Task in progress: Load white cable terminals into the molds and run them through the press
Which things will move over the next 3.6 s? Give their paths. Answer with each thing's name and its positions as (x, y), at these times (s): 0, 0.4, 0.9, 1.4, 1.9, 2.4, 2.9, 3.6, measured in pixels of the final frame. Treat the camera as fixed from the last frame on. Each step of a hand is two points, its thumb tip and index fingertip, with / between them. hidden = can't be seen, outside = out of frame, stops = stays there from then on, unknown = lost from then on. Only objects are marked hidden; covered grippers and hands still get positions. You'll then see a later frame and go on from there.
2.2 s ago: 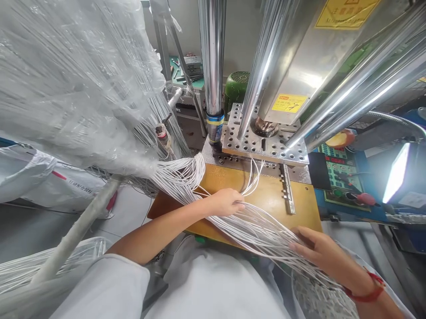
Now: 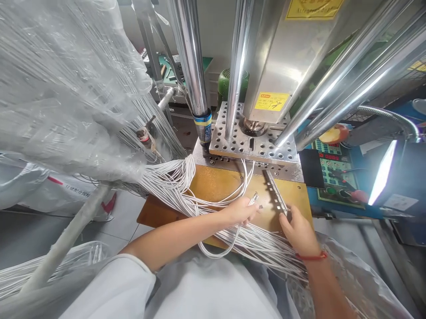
slotted metal mold bar: (276, 192) (268, 199) stops
left hand: (261, 205)/(261, 212) (266, 213)/(266, 218) (258, 197)/(257, 200) (266, 208)/(261, 211) (269, 210)/(262, 211) (255, 194)/(257, 194) stops
right hand: (282, 212)/(282, 208) (273, 217)/(271, 207) stops

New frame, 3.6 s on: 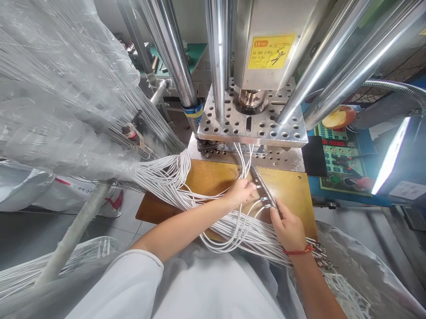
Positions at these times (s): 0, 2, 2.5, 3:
slotted metal mold bar: (265, 191) (266, 206) stops
small bunch of white cables: (244, 167) (246, 165) (228, 156) (226, 154)
left hand: (255, 186)/(254, 190) (245, 149)/(250, 156) (233, 145)/(239, 151) (227, 156)/(227, 165)
right hand: (273, 208)/(271, 198) (266, 157)/(278, 145) unknown

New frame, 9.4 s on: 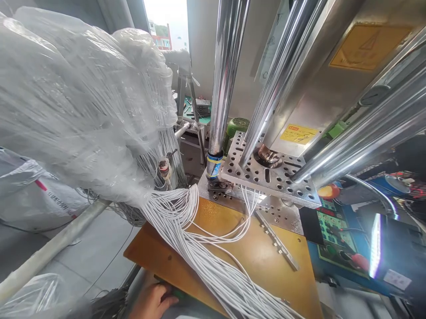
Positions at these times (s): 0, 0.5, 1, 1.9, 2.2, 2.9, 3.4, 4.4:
small bunch of white cables: hidden hidden hidden (240, 257) (243, 260) (240, 293) (226, 310) (235, 292)

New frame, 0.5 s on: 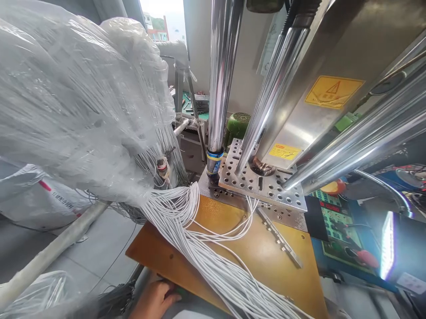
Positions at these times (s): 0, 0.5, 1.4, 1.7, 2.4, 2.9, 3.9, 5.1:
slotted metal mold bar: (280, 237) (280, 237) (280, 237) (280, 237) (280, 237) (280, 237) (274, 243) (273, 246)
small bunch of white cables: hidden hidden (242, 256) (245, 259) (242, 293) (228, 310) (237, 292) (234, 293)

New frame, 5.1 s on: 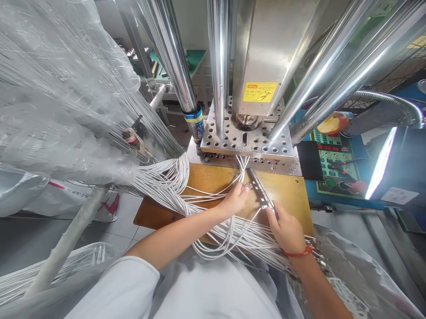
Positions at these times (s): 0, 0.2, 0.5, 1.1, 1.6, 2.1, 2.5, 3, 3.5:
small bunch of white cables: (231, 234) (234, 235) (235, 235) (236, 233) (237, 232) (241, 233) stops
left hand: (251, 191)/(252, 196) (255, 199)/(254, 204) (257, 202)/(255, 207) (251, 189)/(250, 194) (255, 193)/(253, 196) (253, 190)/(251, 194) stops

